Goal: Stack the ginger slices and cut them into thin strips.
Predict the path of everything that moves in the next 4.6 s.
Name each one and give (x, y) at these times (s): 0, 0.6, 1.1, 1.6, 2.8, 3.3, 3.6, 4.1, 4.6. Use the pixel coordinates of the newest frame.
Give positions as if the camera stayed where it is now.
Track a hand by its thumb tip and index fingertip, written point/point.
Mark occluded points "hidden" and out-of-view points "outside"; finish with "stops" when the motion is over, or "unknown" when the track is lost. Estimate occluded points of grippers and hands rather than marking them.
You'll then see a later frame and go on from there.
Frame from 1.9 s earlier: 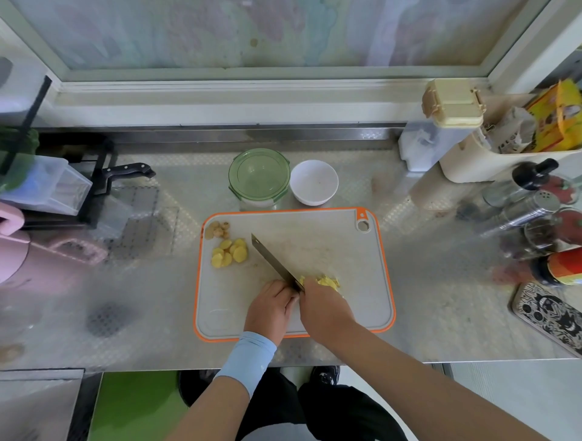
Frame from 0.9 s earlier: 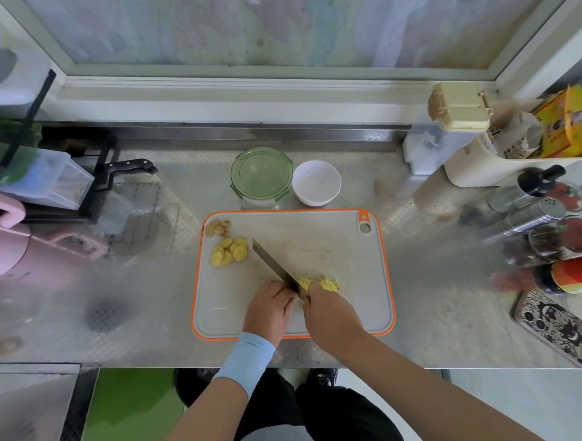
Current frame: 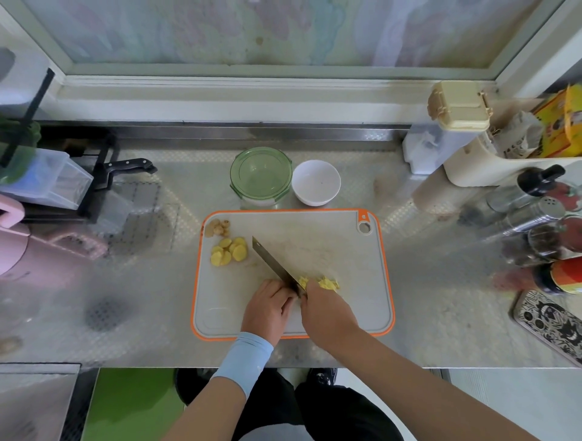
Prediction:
black-handled cleaver: (281, 271) (283, 277) (284, 280) (276, 274) (286, 283) (275, 275) (286, 286) (277, 277) (279, 279)
right hand: (311, 302)/(310, 295) (320, 314)/(313, 306) (318, 312)/(317, 310) (313, 311)/(307, 303) (320, 317)/(320, 314) (311, 309)/(306, 301) (326, 323)/(321, 318) (314, 312)/(310, 307) (316, 317)/(309, 308)

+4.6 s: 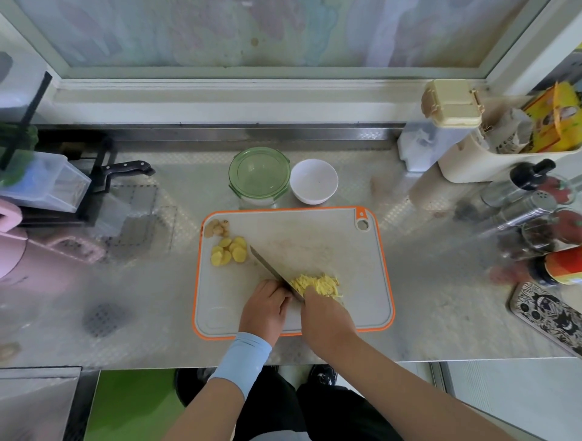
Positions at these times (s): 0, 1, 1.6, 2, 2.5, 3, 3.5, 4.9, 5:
black-handled cleaver: (279, 276) (275, 272) (273, 273) (286, 285) (272, 272) (284, 284) (275, 275) (285, 290) (282, 287)
right hand: (317, 314)/(310, 305) (312, 307)/(308, 302) (309, 307)/(305, 302) (320, 319)/(318, 316) (307, 307)/(302, 302) (316, 315)/(314, 313) (308, 311)/(304, 303) (321, 328)/(316, 315) (319, 326)/(313, 316)

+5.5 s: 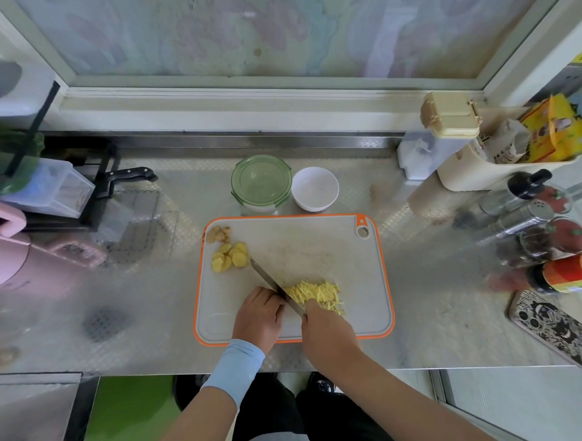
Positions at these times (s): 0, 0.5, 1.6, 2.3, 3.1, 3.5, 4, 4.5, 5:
black-handled cleaver: (280, 290) (275, 283) (323, 315) (306, 296) (328, 261) (306, 305) (307, 280) (340, 268) (340, 254)
pile of thin ginger strips: (315, 295) (315, 295) (315, 295) (315, 295) (330, 252) (326, 257) (326, 257) (336, 247) (335, 240)
left hand: (279, 301)/(282, 307) (279, 304)/(281, 311) (248, 290)/(268, 283) (258, 271)/(272, 260) (257, 259)/(271, 247) (247, 269)/(277, 262) (255, 249)/(274, 242) (284, 249)/(304, 236) (310, 226)/(319, 234)
right hand: (314, 323)/(312, 320) (307, 315)/(306, 314) (360, 323)/(370, 323) (340, 301)/(344, 303) (353, 276)/(359, 280) (341, 307)/(348, 313) (339, 291)/(343, 299) (375, 277)/(381, 283) (375, 248)/(380, 254)

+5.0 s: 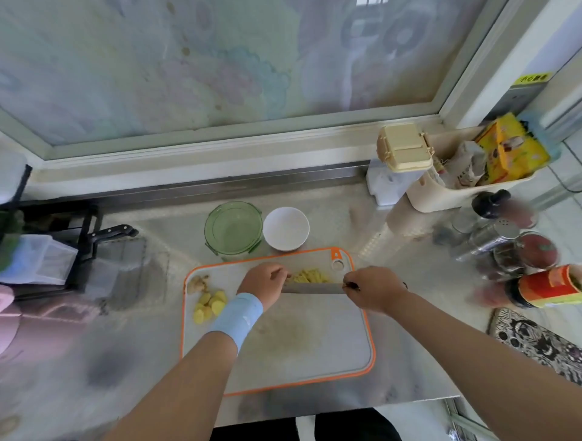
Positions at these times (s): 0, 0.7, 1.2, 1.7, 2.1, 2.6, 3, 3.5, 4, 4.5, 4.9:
black-handled cleaver: (318, 288) (258, 294) (285, 277) (290, 276) stops
round ginger slice: hidden hidden hidden hidden (200, 315) (194, 315) (200, 320) (237, 341) stops
round ginger slice: hidden (215, 310) (215, 310) (215, 310) (215, 310) (213, 308) (224, 312) (241, 338) (233, 345) stops
left hand: (282, 270)/(292, 275) (186, 307)/(196, 293) (234, 300)/(244, 280) (247, 303)/(256, 281) (186, 314)/(199, 293) (196, 316)/(198, 300) (199, 328)/(200, 323) (229, 334)/(238, 329) (237, 351)/(239, 329) (239, 349)/(239, 335) (211, 329)/(213, 314)
right hand: (347, 284)/(353, 289) (282, 311)/(285, 311) (309, 297)/(304, 294) (332, 297)/(311, 285) (247, 303)/(235, 295) (213, 309)/(221, 299) (231, 316)/(234, 294) (252, 337)/(251, 335) (241, 343)/(243, 341) (242, 341)/(243, 342) (233, 311)/(233, 296)

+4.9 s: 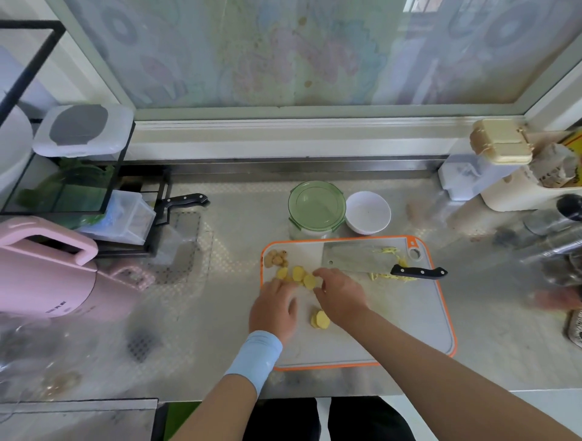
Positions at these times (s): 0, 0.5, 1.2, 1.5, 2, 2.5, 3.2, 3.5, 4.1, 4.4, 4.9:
round ginger slice: (310, 281) (319, 287) (324, 320) stops
round ginger slice: (276, 285) (273, 287) (300, 305) (309, 306) (334, 318) (326, 319) (330, 317) stops
round ginger slice: hidden hidden (298, 274) (298, 274) (298, 274) (298, 274) (298, 274) (298, 274) (304, 273) (322, 276) (341, 317)
round ginger slice: hidden (286, 288) (286, 288) (286, 288) (286, 288) (286, 288) (286, 288) (286, 288) (288, 289) (290, 287) (318, 304)
left hand: (295, 301)/(296, 287) (275, 293)/(278, 284) (296, 302)/(300, 300) (304, 307)/(306, 305) (329, 325)/(326, 306) (329, 326)/(329, 308) (332, 323)/(328, 309) (315, 307)/(317, 292) (284, 292)/(287, 285) (291, 288)/(291, 286) (317, 304)/(317, 301)
right hand: (317, 286)/(314, 272) (320, 289)/(318, 288) (324, 317)/(330, 318) (328, 310)/(327, 306) (340, 315)/(336, 311) (342, 317)/(344, 316) (338, 324)/(333, 318) (335, 297)/(326, 294) (300, 277)/(300, 270) (323, 278)/(323, 277) (346, 317)/(347, 319)

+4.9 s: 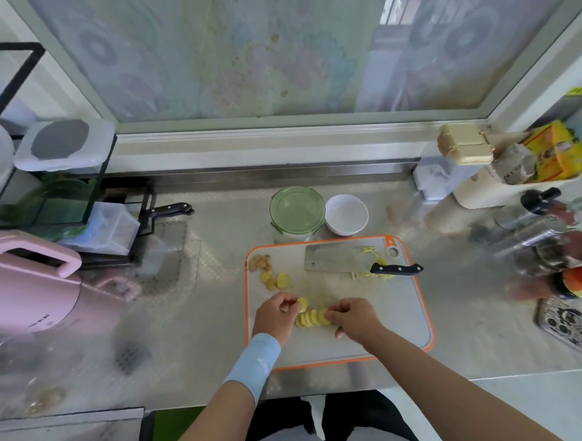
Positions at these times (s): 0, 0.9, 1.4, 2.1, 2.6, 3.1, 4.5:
round ginger slice: (301, 305) (314, 303) (324, 313) (322, 315) (322, 314) (322, 313) hidden
round ginger slice: (283, 280) (283, 280) (283, 280) (283, 280) (281, 278) (299, 278) (332, 313)
round ginger slice: (271, 285) (271, 285) (271, 285) (271, 285) (269, 281) (273, 278) (327, 296)
left hand: (300, 305)/(300, 302) (311, 304)/(311, 303) (323, 320)/(320, 307) (317, 313)/(315, 297) (269, 279)/(270, 271) (267, 273)/(272, 267) (323, 295)/(327, 294)
right hand: (328, 316)/(330, 318) (330, 303)/(322, 303) (336, 310)/(333, 316) (325, 298)/(324, 305) (282, 280)/(277, 268) (298, 279)/(301, 276) (331, 294)/(332, 297)

